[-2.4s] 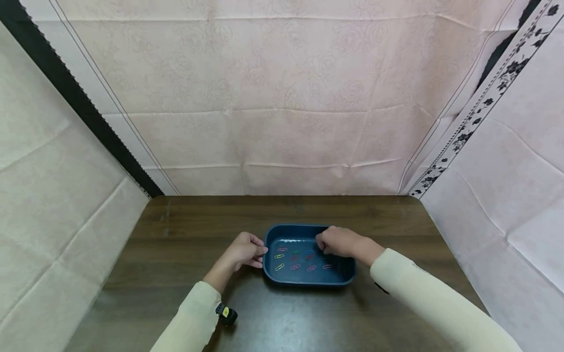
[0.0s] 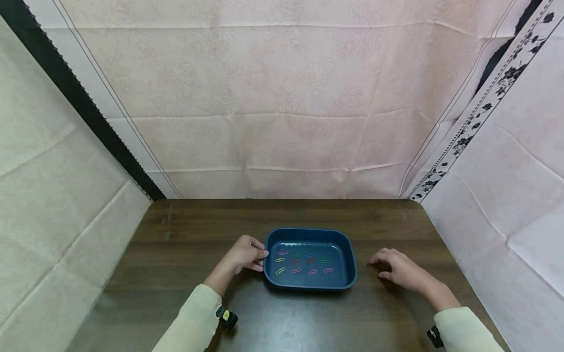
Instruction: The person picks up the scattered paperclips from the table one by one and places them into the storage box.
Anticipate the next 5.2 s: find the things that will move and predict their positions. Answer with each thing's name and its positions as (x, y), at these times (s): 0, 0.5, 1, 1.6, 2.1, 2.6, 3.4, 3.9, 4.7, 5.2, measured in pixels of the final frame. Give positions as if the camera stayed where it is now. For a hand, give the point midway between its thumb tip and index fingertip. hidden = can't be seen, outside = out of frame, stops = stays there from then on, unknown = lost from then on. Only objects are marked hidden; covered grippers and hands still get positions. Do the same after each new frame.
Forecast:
small dark paperclip: (372, 271) (372, 271) (372, 272) (372, 271) (369, 267) (362, 256) (341, 244) (329, 247) (321, 252) (321, 255)
right hand: (372, 269) (371, 272) (371, 270) (370, 270) (368, 265) (362, 253) (340, 243) (328, 246) (321, 252) (321, 255)

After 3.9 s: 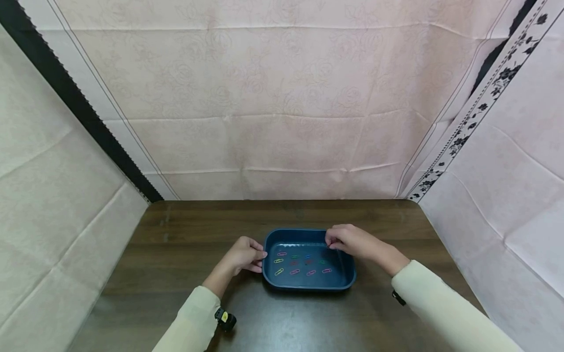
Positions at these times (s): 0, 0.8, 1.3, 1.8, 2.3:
small dark paperclip: (328, 247) (319, 252) stops
right hand: (327, 247) (319, 253) stops

